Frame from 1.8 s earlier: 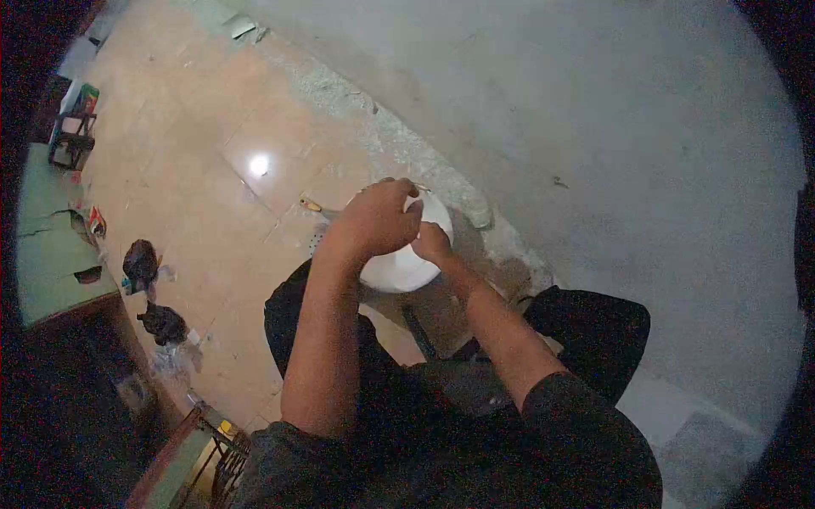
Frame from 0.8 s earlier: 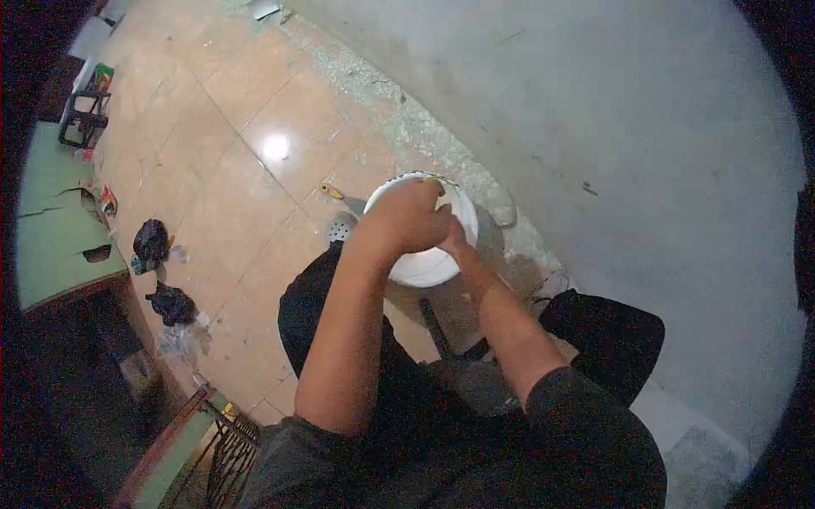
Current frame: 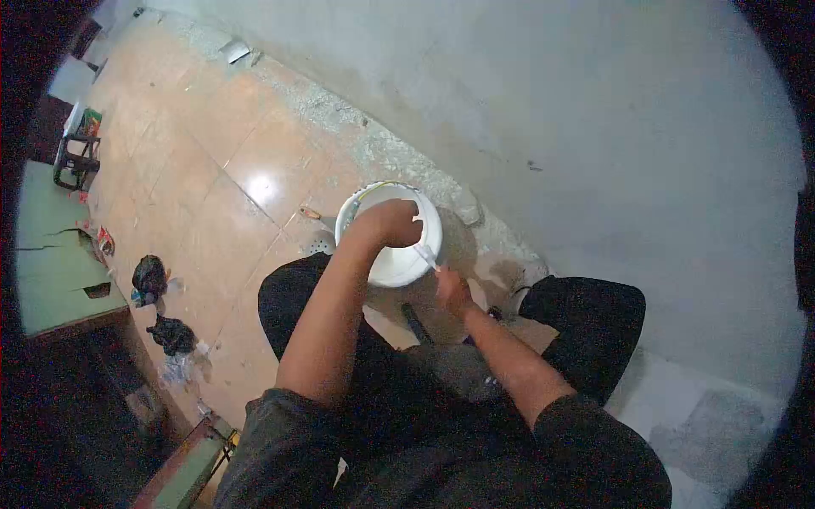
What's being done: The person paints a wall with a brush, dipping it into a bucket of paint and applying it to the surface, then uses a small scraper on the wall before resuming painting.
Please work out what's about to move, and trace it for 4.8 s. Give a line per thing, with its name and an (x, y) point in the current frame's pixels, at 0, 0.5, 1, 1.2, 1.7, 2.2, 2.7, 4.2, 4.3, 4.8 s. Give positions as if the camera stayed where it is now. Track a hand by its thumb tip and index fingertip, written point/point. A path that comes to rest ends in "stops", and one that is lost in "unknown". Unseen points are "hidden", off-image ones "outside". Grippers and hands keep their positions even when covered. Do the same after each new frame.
paintbrush with yellow and orange handle: (429, 260) (431, 259) (432, 259) (434, 259) (436, 256) (435, 255) (458, 205) (552, 138) (542, 149) (650, 94)
left hand: (416, 224)/(410, 217) (420, 223)/(415, 215) (420, 223)/(416, 213) (421, 221)/(416, 213) (422, 219)/(417, 213) (416, 220)/(408, 212) (437, 251)/(403, 256) (548, 153)/(544, 167) (535, 164)/(531, 177) (650, 103)/(632, 121)
right hand: (437, 275)/(439, 273) (436, 274)/(440, 272) (437, 276)/(440, 276) (438, 274)/(439, 271) (440, 269)/(442, 273) (438, 267)/(441, 264) (455, 229)/(441, 230) (534, 224)/(533, 211) stops

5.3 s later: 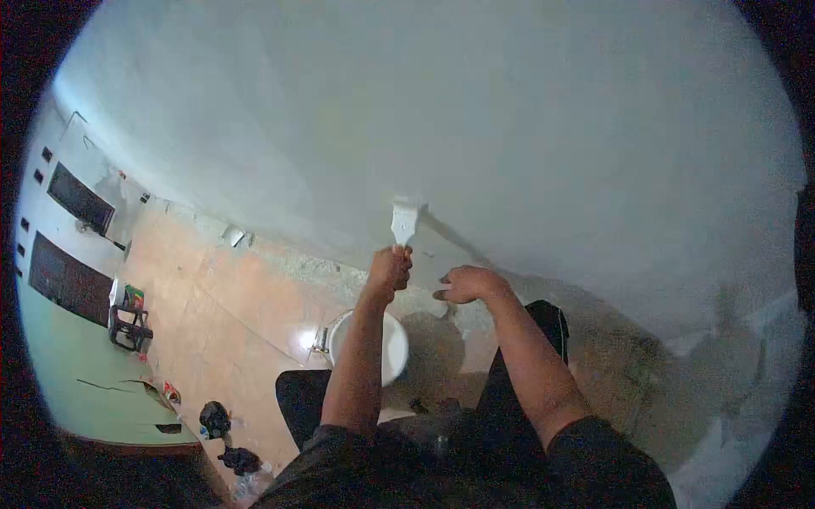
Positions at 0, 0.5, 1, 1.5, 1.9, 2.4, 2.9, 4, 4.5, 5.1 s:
paintbrush with yellow and orange handle: (404, 230) (384, 205) (410, 223) (400, 201) (405, 213) (426, 268) (387, 192) (355, 141) (418, 236) (393, 277)
left hand: (403, 243)/(409, 256) (381, 218)/(389, 231) (406, 235)/(416, 249) (397, 216)/(402, 233) (401, 230)/(412, 245) (425, 283)/(426, 292) (378, 212)/(389, 232) (345, 172)/(360, 196) (415, 251)/(421, 268) (398, 295)/(408, 303)
right hand: (435, 299)/(445, 283) (432, 301)/(443, 285) (437, 297)/(449, 280) (438, 299)/(449, 285) (439, 296)/(453, 280) (438, 296)/(451, 284) (438, 297)/(449, 282) (444, 298)/(456, 283) (443, 298)/(456, 285) (431, 318)/(438, 313)

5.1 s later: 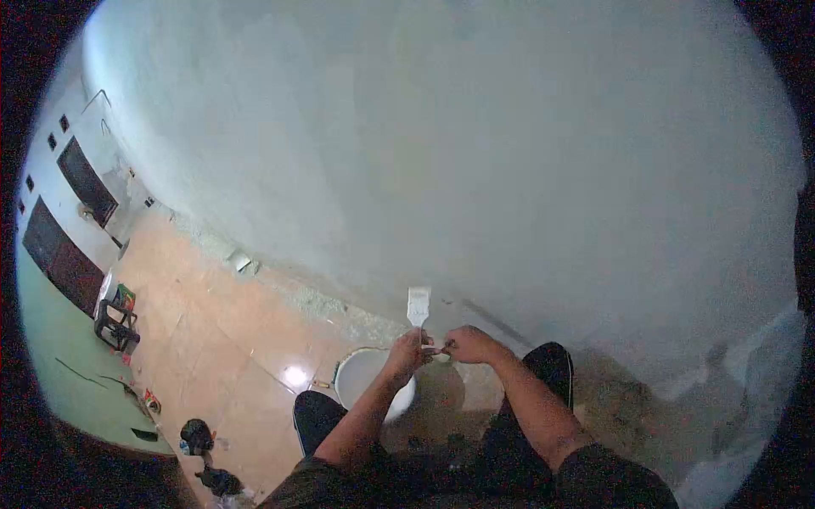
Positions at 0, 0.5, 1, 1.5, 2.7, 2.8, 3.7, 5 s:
paintbrush with yellow and orange handle: (418, 316) (413, 326) (464, 335) (463, 294) (370, 148) (371, 153) (463, 230) (461, 250)
left hand: (421, 331)/(428, 340) (414, 335)/(425, 340) (381, 332)/(383, 340) (351, 321)/(347, 305) (382, 342)/(379, 315) (383, 341)/(379, 312) (395, 334)/(393, 310) (391, 330)/(389, 305)
right hand: (446, 355)/(451, 352) (421, 359)/(406, 338) (490, 332)/(484, 335) (487, 286)/(488, 281) (387, 153)/(374, 141) (394, 174)/(377, 163) (480, 253)/(461, 236) (466, 290)/(453, 279)

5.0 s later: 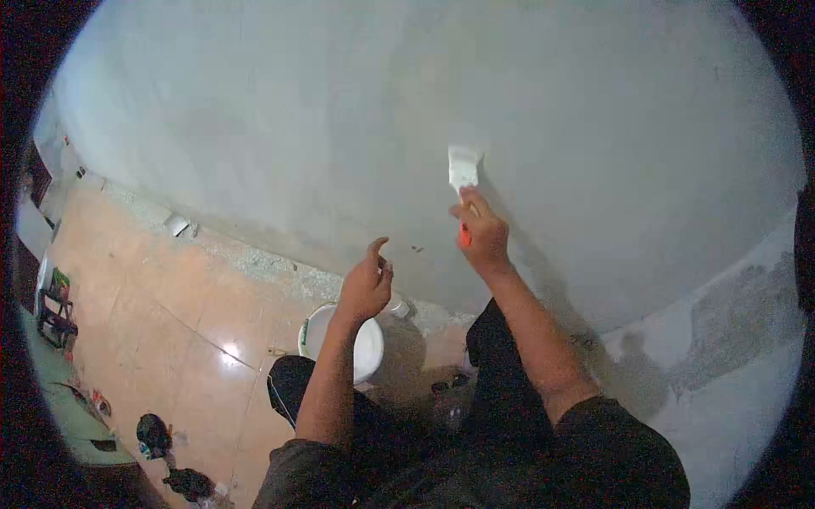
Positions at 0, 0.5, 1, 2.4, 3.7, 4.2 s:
paintbrush with yellow and orange handle: (465, 185) (449, 193) (438, 196) (372, 332) (350, 334) (347, 337)
left hand: (389, 267)/(384, 241) (392, 270)/(388, 246) (396, 269)/(393, 245) (325, 293)/(322, 287) (305, 296)/(302, 288) (304, 292)/(301, 289)
right hand: (467, 222)/(457, 210) (457, 206)/(449, 194) (442, 231)/(432, 223) (368, 329)/(377, 336) (353, 335)/(351, 336) (349, 336)/(348, 338)

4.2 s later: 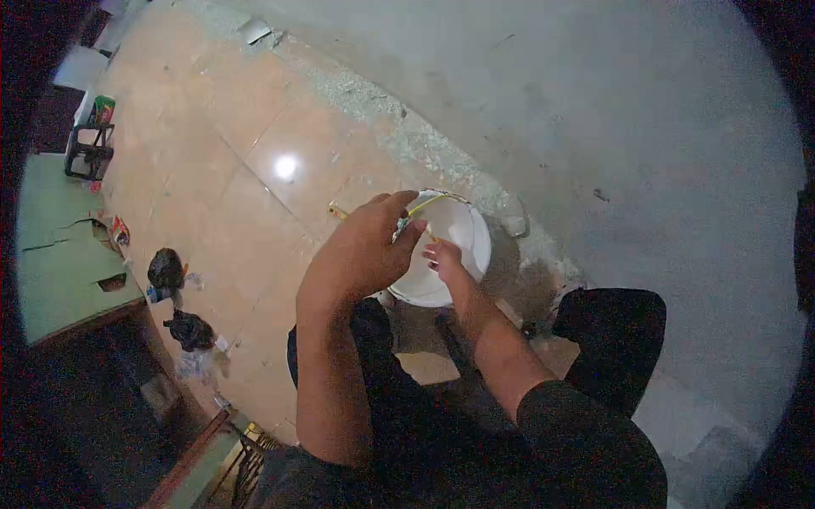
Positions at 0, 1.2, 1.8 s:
paintbrush with yellow and orange handle: (432, 237) (471, 280) (614, 285)
left hand: (417, 223)/(412, 204) (412, 166)/(433, 137) (466, 229)/(473, 232)
right hand: (435, 238)/(432, 237) (492, 283)/(486, 285) (605, 331)/(599, 299)

